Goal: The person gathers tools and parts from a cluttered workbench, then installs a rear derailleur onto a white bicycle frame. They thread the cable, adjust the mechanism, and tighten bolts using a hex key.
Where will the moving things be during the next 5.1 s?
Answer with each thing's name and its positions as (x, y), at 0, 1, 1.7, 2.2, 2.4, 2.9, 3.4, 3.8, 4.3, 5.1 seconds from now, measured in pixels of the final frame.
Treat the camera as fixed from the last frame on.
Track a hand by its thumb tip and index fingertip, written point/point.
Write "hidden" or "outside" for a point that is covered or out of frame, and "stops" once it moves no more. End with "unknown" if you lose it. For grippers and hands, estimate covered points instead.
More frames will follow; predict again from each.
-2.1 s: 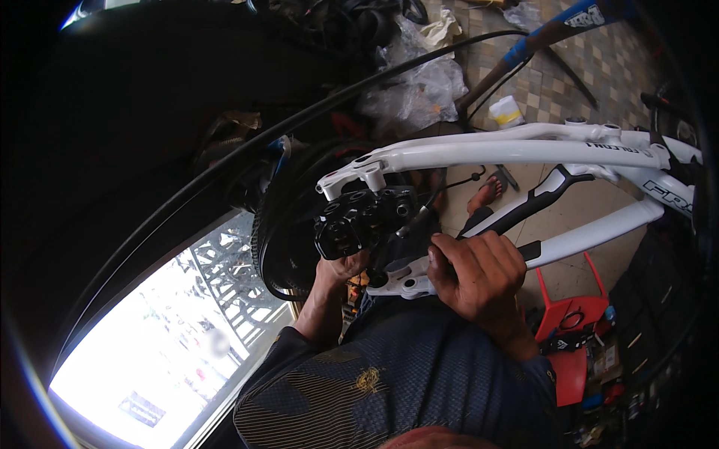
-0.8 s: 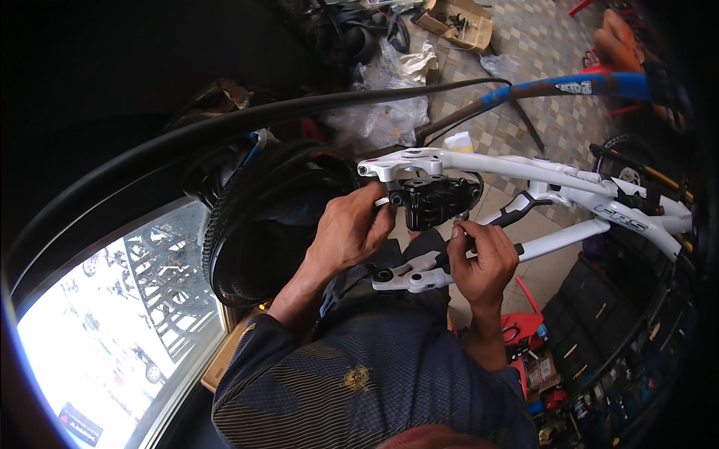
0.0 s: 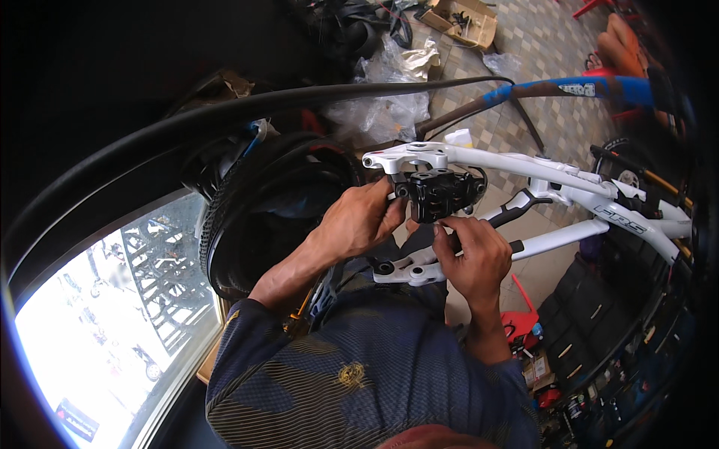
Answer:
black rear derailleur: (439, 194) (368, 198) (347, 209) (352, 211) (355, 211) (360, 208) (360, 206) (362, 208) (366, 208) (351, 209)
left hand: (402, 204)/(391, 199) (370, 205)/(382, 212) (367, 199)/(369, 193) (360, 208)/(363, 195) (355, 207)/(357, 191) (371, 207)/(374, 195) (372, 209)/(378, 197) (361, 209)/(365, 198) (377, 211)/(375, 197) (379, 215)/(373, 204)
right hand: (441, 230)/(448, 225) (428, 253)/(436, 245) (429, 257)/(437, 245) (426, 262)/(434, 247) (427, 262)/(434, 247) (428, 259)/(433, 244) (430, 254)/(440, 246) stops

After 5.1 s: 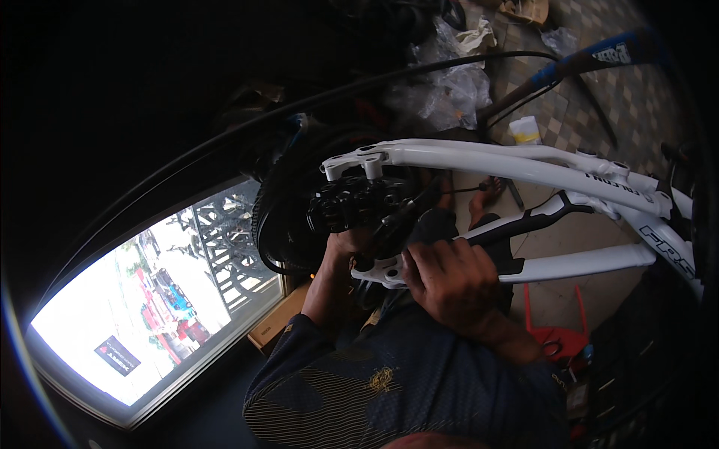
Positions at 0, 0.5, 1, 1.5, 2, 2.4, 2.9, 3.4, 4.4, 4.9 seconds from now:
black rear derailleur: (356, 203) (350, 206) (358, 202) (363, 192) (360, 190) (359, 190) (364, 183) (350, 195) stops
left hand: (384, 211)/(381, 199) (381, 213)/(373, 203) (376, 215)/(374, 204) (359, 191)/(376, 186) (334, 202)/(343, 220) (344, 203)/(355, 216) (350, 194)/(368, 200) (349, 202)/(360, 189) (340, 205)/(351, 196) (342, 206)/(353, 193)
right hand: (411, 259)/(422, 250) (410, 260)/(415, 248) (408, 259)/(420, 250) (414, 223)/(404, 189) (379, 202)/(374, 177) (380, 202)/(367, 171) (411, 222)/(386, 158) (468, 234)/(466, 196) (467, 233)/(464, 207) (464, 230)/(466, 203)

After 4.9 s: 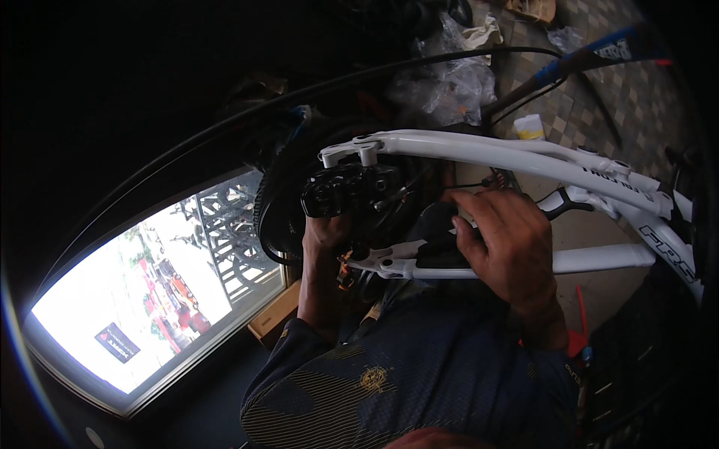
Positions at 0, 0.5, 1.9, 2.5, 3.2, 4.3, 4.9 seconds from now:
black rear derailleur: (351, 190) (352, 190) (355, 190) (357, 190) (358, 191) (364, 189) (368, 189)
left hand: (342, 197)/(352, 184) (342, 201)/(355, 187) (353, 200)/(361, 185) (355, 201)/(372, 201) (360, 201)/(371, 198) (340, 195)/(354, 195) (339, 191)/(354, 184)

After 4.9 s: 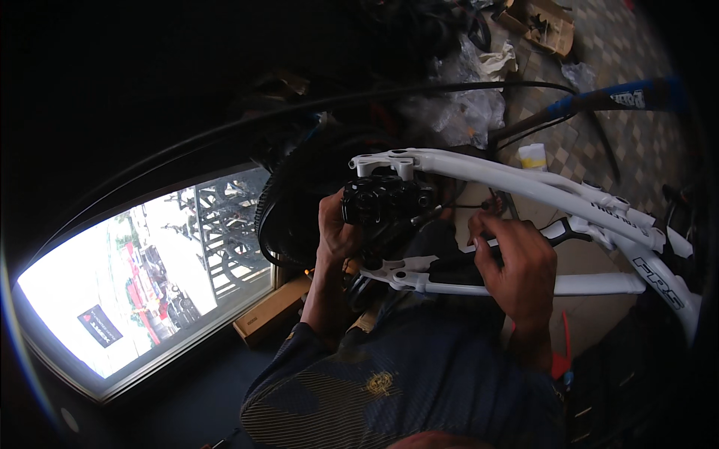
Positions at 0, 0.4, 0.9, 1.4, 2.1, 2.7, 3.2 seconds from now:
left hand: (360, 200)/(374, 194) (373, 209)/(389, 202) (372, 209)/(377, 195) (358, 204)/(363, 203) (369, 209)/(380, 199) (380, 213)/(393, 199) (382, 212)/(396, 200)

